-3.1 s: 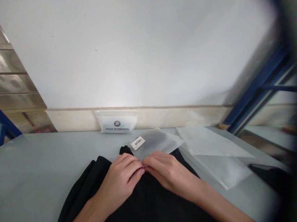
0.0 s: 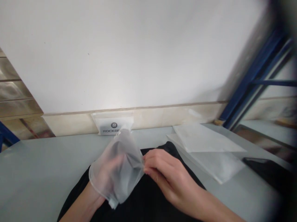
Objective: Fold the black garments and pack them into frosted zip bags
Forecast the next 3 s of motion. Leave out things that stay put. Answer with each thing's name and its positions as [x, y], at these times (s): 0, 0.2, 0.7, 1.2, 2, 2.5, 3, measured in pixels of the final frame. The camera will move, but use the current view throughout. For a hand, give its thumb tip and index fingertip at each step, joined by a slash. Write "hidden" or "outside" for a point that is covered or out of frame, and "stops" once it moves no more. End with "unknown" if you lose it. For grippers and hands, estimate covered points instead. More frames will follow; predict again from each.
frosted ROCKBROS zip bag: [118, 166] [146, 150] [203, 136] [202, 134] stops
black fabric garment: [128, 165] [134, 167] [134, 166] [144, 164] [157, 165] [150, 174] [152, 211]
left hand: [122, 153]/[130, 145] [129, 175]/[130, 154] [129, 163]/[129, 151] [122, 158]/[125, 141] [111, 179]/[125, 182] [114, 176]/[110, 156] outside
right hand: [149, 167]/[146, 174] [177, 129]/[177, 132] [223, 125]/[229, 128] [151, 152]/[145, 143] [178, 147]/[167, 138] [203, 185]/[187, 178] outside

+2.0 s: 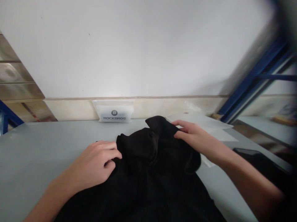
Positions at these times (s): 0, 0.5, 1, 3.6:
frosted ROCKBROS zip bag: [114, 112] [114, 112] [114, 112] [120, 102]
black fabric garment: [153, 148] [146, 156] [145, 182] [152, 184]
left hand: [111, 157]/[124, 160] [114, 154]/[111, 138] outside/[114, 209] [103, 94]/[104, 93]
right hand: [174, 134]/[165, 126] [193, 165]/[179, 160] [223, 206]/[201, 196] [181, 141]/[170, 131]

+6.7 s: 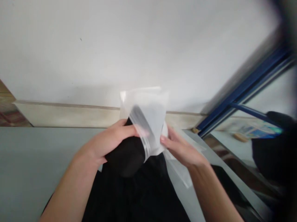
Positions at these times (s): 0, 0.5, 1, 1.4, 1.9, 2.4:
frosted ROCKBROS zip bag: [148, 120] [179, 141] stops
black fabric garment: [127, 120] [129, 126] [135, 148] outside outside outside
right hand: [163, 132]/[156, 120] [192, 132]/[198, 120] [131, 152]/[127, 138] [154, 187]/[148, 178] outside outside

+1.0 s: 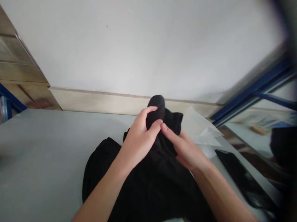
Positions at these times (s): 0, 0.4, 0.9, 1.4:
black fabric garment: [162, 123] [156, 178] [155, 188] [148, 183]
left hand: [160, 114]/[159, 107] [96, 159]/[101, 148] [122, 177]/[121, 173] [108, 215]/[113, 180]
right hand: [160, 125]/[152, 117] [177, 154]/[169, 150] [190, 194]/[178, 186] [206, 217]/[195, 206]

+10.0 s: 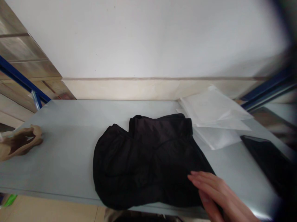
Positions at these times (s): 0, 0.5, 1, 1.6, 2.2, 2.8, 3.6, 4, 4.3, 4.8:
black fabric garment: [151, 163] [150, 163] [157, 163] [158, 161] [163, 167] [162, 166] [158, 169] [162, 169] [159, 170] [160, 162]
right hand: [200, 195]/[191, 183] [200, 191]/[192, 180] [192, 153]/[184, 139] [184, 121]/[176, 119] [204, 151]/[185, 140] [192, 126]/[188, 129] [171, 145]/[165, 133] [208, 191]/[195, 164] [225, 202]/[210, 184] [205, 153]/[197, 146]

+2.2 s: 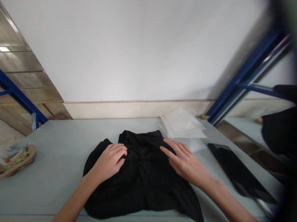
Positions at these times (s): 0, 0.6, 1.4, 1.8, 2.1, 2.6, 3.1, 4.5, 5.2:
black fabric garment: [143, 173] [143, 172] [141, 178] [141, 173] [140, 176] [141, 169] [142, 165] [134, 165] [131, 166]
left hand: [123, 156]/[127, 157] [126, 139]/[126, 138] [141, 155]/[142, 145] [120, 193]/[128, 174] [102, 204]/[107, 201] [103, 169]/[106, 171] [119, 165]/[123, 154] [110, 143]/[111, 144] [91, 159]/[90, 159]
right hand: [174, 156]/[160, 149] [166, 137]/[164, 139] [153, 155]/[148, 144] [179, 192]/[168, 168] [193, 201]/[182, 186] [176, 158]/[172, 154] [172, 162]/[166, 151] [156, 169]/[150, 153] [156, 170]/[150, 153]

